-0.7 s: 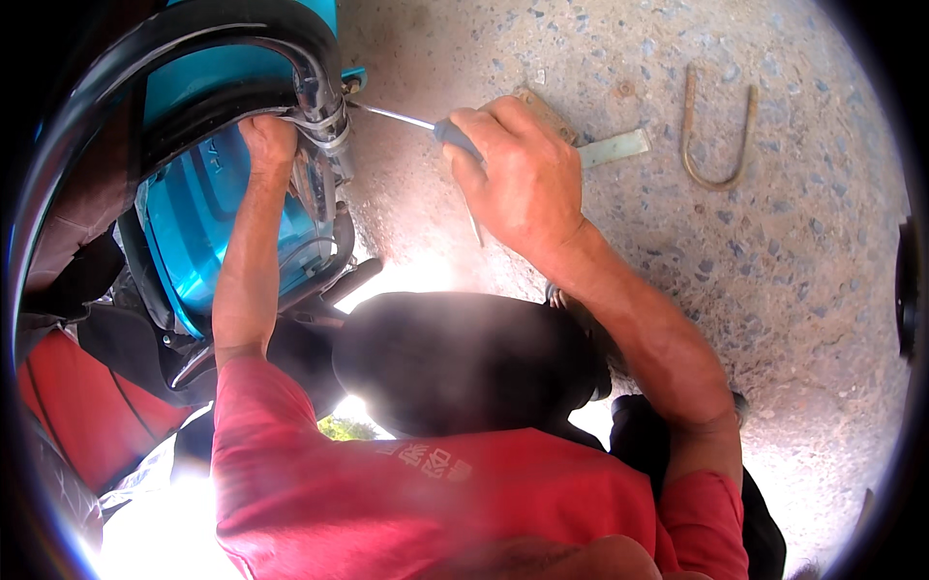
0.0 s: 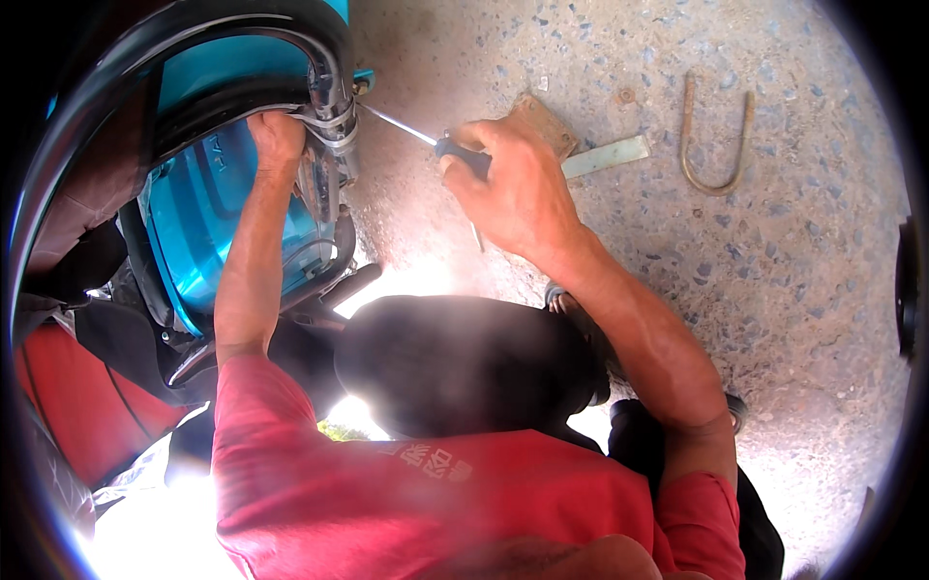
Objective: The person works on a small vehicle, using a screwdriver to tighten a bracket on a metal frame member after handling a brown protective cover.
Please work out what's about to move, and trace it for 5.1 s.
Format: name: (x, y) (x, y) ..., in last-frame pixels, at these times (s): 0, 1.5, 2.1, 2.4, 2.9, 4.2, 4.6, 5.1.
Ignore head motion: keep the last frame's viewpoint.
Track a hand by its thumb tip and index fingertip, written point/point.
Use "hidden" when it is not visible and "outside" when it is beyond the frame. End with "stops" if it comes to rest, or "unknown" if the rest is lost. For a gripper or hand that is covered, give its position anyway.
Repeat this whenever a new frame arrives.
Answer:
screwdriver with dark handle: (434, 142) (454, 142) (445, 143) (446, 146) (443, 144) (454, 131) stops
right hand: (458, 158)/(471, 144) (478, 166)/(478, 176) (463, 160)/(459, 173) (465, 164)/(461, 178) (463, 164)/(458, 175) (464, 149)/(475, 140) (468, 141)/(471, 144) (456, 142)/(463, 175)

